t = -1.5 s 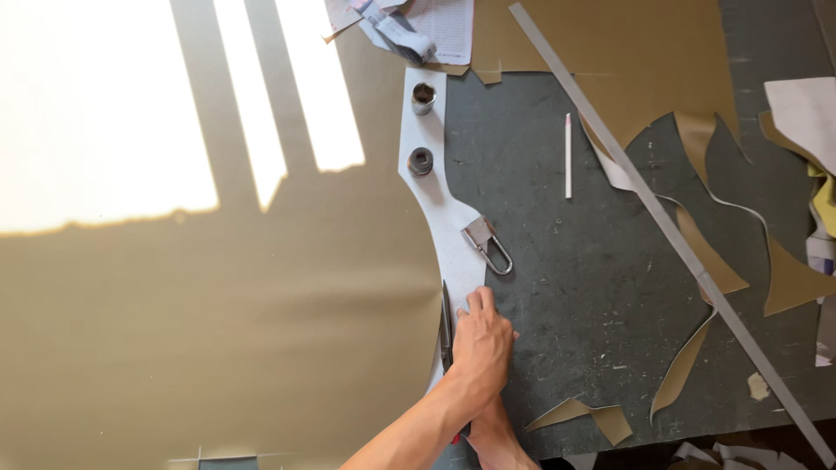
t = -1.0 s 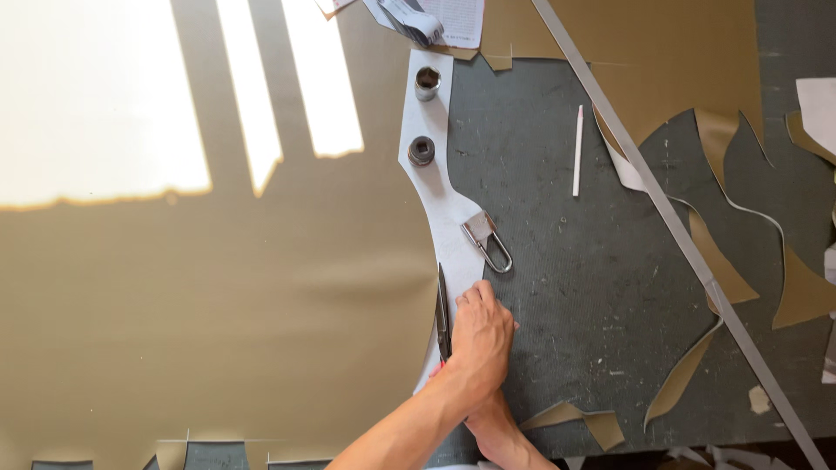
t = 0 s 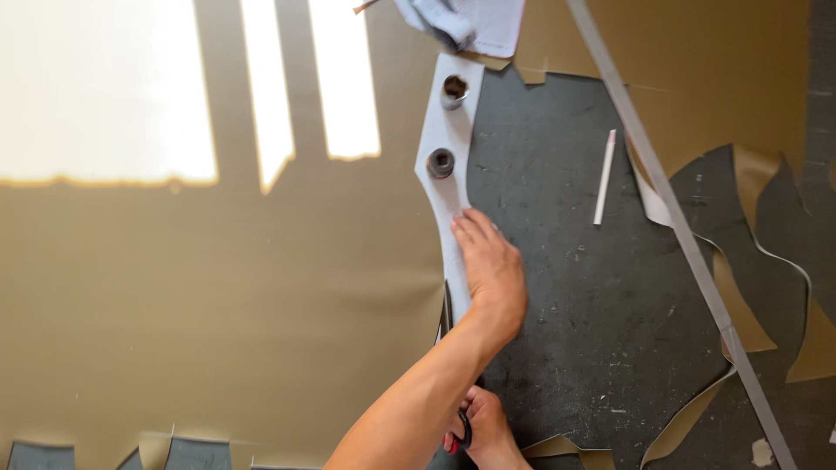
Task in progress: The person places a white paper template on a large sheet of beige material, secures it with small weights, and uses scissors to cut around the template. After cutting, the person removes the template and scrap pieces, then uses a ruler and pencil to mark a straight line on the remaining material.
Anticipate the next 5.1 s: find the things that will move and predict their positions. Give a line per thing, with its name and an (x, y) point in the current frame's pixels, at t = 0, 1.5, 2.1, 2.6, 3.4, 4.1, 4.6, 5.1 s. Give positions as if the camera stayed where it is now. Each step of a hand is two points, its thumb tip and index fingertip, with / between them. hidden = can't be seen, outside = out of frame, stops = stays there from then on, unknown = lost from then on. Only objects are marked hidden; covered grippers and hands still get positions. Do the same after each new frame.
red and black scissors: (447, 320) (452, 303) (456, 286) (456, 273) (447, 246) (463, 283) stops
left hand: (491, 260)/(476, 222) (490, 269)/(473, 236) (493, 266)/(473, 234) (493, 266)/(476, 234) (493, 259)/(476, 235) (446, 194)/(447, 154) (451, 198)/(443, 158) (453, 201)/(442, 151)
right hand: (440, 410)/(439, 403) (457, 360)/(460, 353) (462, 338)/(457, 330) (466, 327)/(464, 313) (470, 311)/(469, 280) (448, 315)/(459, 314) stops

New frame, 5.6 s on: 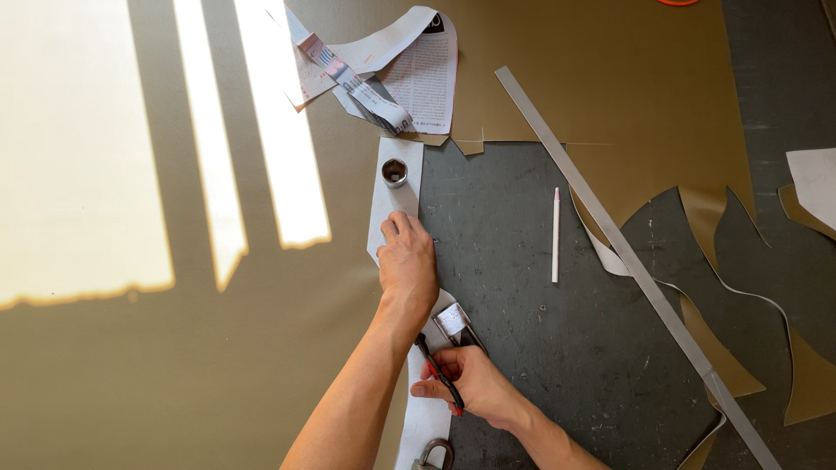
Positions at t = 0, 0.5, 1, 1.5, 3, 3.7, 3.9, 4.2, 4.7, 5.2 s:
red and black scissors: (431, 360) (433, 362) (439, 370) (454, 381) (398, 305) (389, 319) (378, 326) (379, 323) (378, 322) (372, 301)
dark metal socket: (384, 251) (384, 251) (384, 251) (384, 251) (384, 251) (384, 264) (384, 268) (385, 274) (374, 277) (370, 268)
left hand: (414, 271)/(396, 225) (418, 271)/(398, 224) (427, 269)/(400, 223) (424, 256)/(401, 226) (426, 270)/(400, 232) (434, 273)/(422, 241) (435, 279)/(425, 243) (445, 273)/(426, 237) (422, 275)/(425, 241) (442, 273)/(425, 240)
right hand: (413, 388)/(426, 386) (414, 388)/(428, 386) (416, 382)/(431, 385) (423, 381)/(432, 384) (429, 361)/(433, 360) (394, 376)/(397, 370) (369, 385)/(378, 368) (370, 384)/(374, 364) (369, 375)/(370, 363) (346, 339)/(374, 362)

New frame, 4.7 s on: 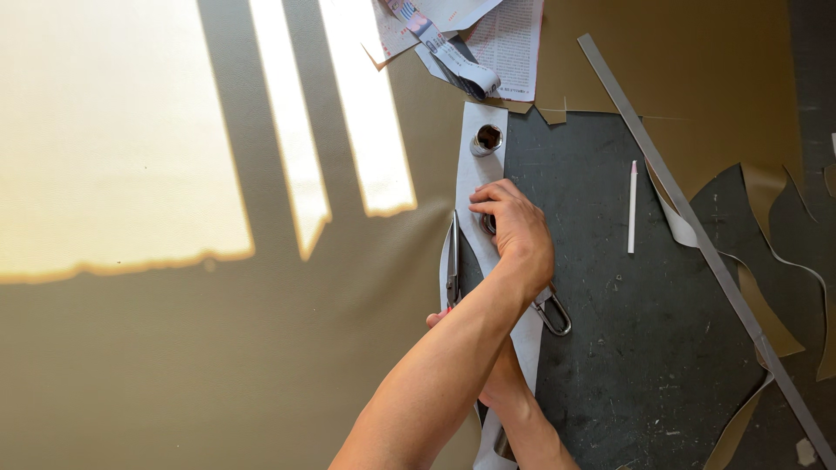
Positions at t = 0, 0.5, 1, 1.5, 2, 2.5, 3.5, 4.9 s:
red and black scissors: (453, 274) (453, 250) (451, 228) (453, 206) (459, 188) (460, 168) (515, 247) (651, 407)
shiny silver socket: (486, 140) (486, 140) (486, 140) (482, 145) (484, 144) (488, 143) (516, 146) (516, 146)
dark metal socket: (489, 223) (516, 207) stops
long-shackle padlock: (550, 308) (550, 308) (550, 308) (550, 308) (550, 308) (550, 308) (550, 308) (510, 327)
wide padlock with short dark shackle: (504, 445) (504, 445) (504, 445) (504, 445) (504, 445) (504, 445) (504, 445) (549, 386)
left hand: (486, 232)/(489, 197) (507, 230)/(490, 196) (524, 173)/(515, 149) (485, 163)/(495, 133) (488, 159)/(497, 123) (490, 160)/(498, 120) (507, 247)/(513, 215) (522, 378)/(494, 323)
right hand: (449, 325)/(444, 315) (431, 289)/(454, 312) (447, 282)/(448, 267) (439, 257)/(442, 247) (439, 215)/(456, 223) (433, 201)/(456, 221) (494, 246)/(498, 256) (584, 268)/(600, 246)

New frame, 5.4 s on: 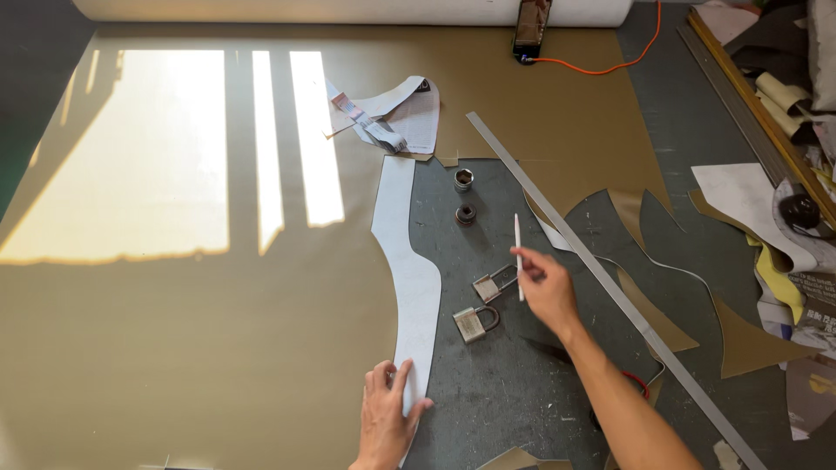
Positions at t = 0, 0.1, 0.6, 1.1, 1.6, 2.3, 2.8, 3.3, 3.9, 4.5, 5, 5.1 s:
curved white template with matching beige piece: (413, 274) (415, 280) (404, 324) (407, 308) (412, 305) (380, 333) (390, 333) (392, 335) (389, 331) stops
white marking pencil: (519, 257) (511, 287) (536, 372) (518, 395) (497, 382) (520, 367) (524, 420) (511, 425) (516, 404) (486, 387) (495, 373) (503, 366)
left hand: (427, 401)/(411, 355) (412, 395)/(404, 361) (374, 340)/(383, 311) (378, 247)/(372, 217) (412, 401)/(401, 387) (459, 400)/(440, 376) (485, 433)/(452, 372) (489, 446)/(452, 373) (487, 445)/(450, 370) (489, 447)/(443, 370) (489, 438)/(445, 371) (467, 399)/(428, 370)
right hand: (520, 276)/(512, 252) (514, 304)/(502, 286) (519, 367)/(519, 366) (514, 381)/(501, 388) (493, 378)/(472, 365) (503, 358)/(487, 349) (503, 423)/(495, 410) (495, 426)/(482, 416) (499, 405)/(490, 397) (475, 399)/(465, 393) (486, 379)/(478, 375) (492, 370)/(485, 363)

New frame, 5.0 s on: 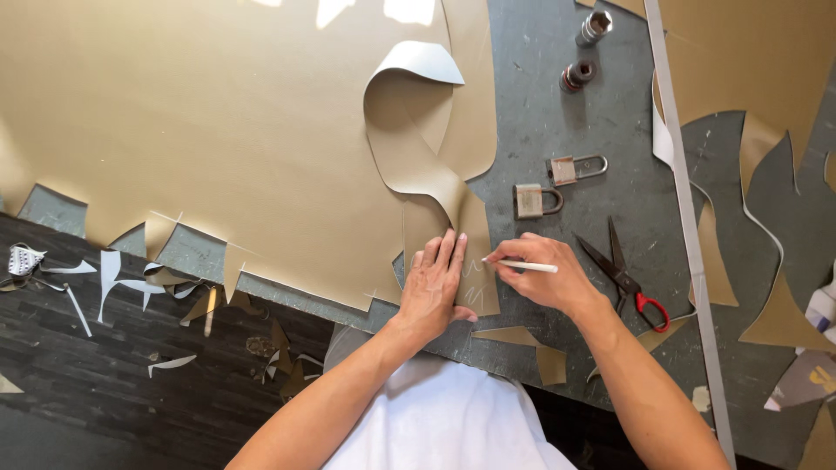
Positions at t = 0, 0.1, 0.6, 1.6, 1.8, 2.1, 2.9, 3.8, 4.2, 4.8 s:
curved white template with matching beige piece: (418, 167) (416, 161) (428, 89) (536, 287) (547, 356) outside outside hidden hidden hidden
white marking pencil: (520, 264) (533, 261) (539, 287) (573, 344) (598, 403) outside (543, 447) outside outside outside
left hand: (473, 313)/(458, 234) (471, 272)/(441, 225) (437, 176)/(451, 154) (459, 275)/(481, 245) (507, 319)/(539, 291) (509, 289)/(546, 270) (393, 201)/(411, 189) (254, 142)/(259, 122) (268, 132)/(267, 114) (255, 139)/(264, 118)
right hand: (501, 262)/(494, 254) (512, 256)/(509, 246) (516, 273)/(513, 260) (538, 329)/(574, 287) (567, 383)/(583, 363) outside (561, 430)/(562, 427) outside outside outside

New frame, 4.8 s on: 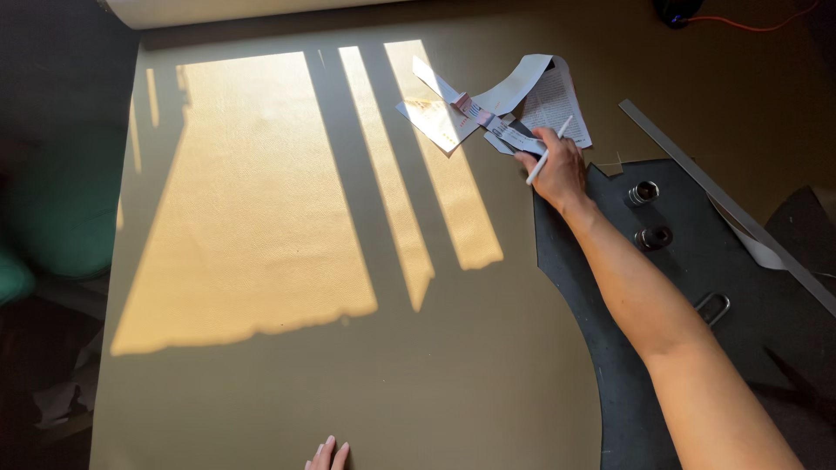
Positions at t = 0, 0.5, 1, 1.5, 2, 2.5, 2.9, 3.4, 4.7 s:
white marking pencil: (549, 150) (563, 369) outside outside (583, 443) (596, 455) outside (674, 461) (655, 369)
narrow printed paper strip template: (499, 128) (500, 330) (524, 394) (539, 456) (511, 337) (537, 348) (535, 358) (537, 364) (540, 341)
left hand: (341, 450)/(342, 426) (352, 442)/(338, 414) outside/(515, 444) outside (493, 264)/(490, 258) (512, 255)/(530, 226) (528, 333)/(530, 299) (504, 364)/(508, 322) (558, 404)/(541, 346)
right hand: (523, 156)/(536, 136) (512, 371)/(533, 342) (548, 448)/(528, 437) outside (543, 425)/(539, 410) (565, 432)/(564, 415) (565, 455)/(573, 429) (635, 444)/(638, 419) (623, 354)/(631, 331)

